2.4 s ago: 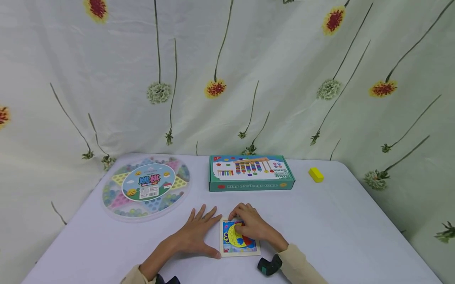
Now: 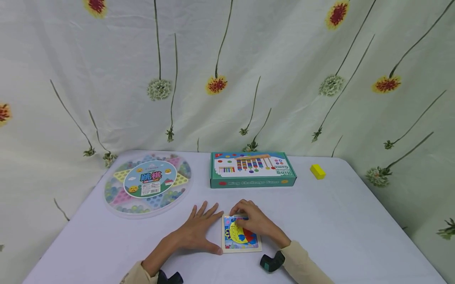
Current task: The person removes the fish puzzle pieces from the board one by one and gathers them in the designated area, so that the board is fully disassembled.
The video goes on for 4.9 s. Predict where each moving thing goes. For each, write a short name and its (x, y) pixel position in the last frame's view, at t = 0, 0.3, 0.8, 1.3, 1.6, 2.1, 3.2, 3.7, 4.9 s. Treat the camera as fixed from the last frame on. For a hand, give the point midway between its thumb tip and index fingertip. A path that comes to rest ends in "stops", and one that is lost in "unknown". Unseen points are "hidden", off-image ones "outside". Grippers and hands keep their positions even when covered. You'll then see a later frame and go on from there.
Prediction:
blue corner puzzle piece: (230, 222) (229, 222) (230, 221) (230, 219) (234, 217) (257, 212) (270, 218) (269, 219) hidden
right hand: (224, 218) (223, 217) (223, 217) (223, 213) (228, 211) (250, 207) (262, 213) (261, 210) (228, 221)

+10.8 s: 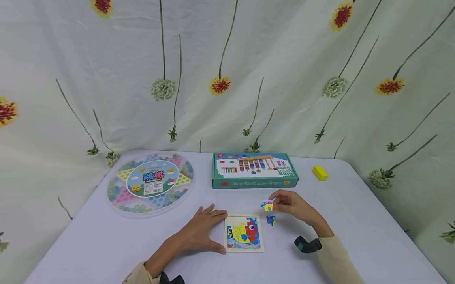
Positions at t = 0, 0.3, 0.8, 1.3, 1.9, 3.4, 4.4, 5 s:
yellow and blue fish-fin puzzle piece: (268, 206) (280, 209) (289, 217) stops
right hand: (262, 203) (274, 206) (283, 214) (281, 216) (275, 204) (241, 226) (241, 226) (241, 221)

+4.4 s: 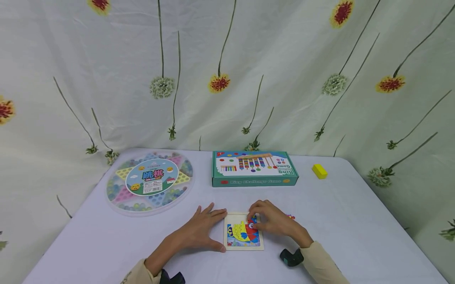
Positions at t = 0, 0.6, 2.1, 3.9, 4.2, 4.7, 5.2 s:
red and blue corner puzzle piece: (252, 221) (252, 219) (252, 219) (302, 216) stops
right hand: (241, 224) (240, 219) (242, 218) (294, 215) stops

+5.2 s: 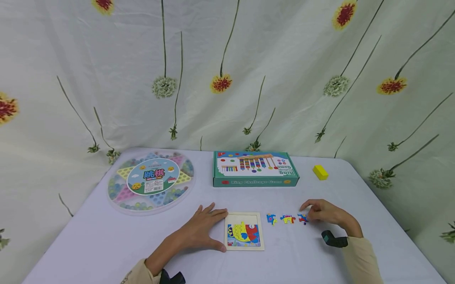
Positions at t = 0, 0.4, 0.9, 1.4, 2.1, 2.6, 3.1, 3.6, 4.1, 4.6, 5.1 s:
right hand: (294, 213) (284, 203) (246, 214) (229, 221) (225, 227) (226, 229) (225, 229) (227, 228) stops

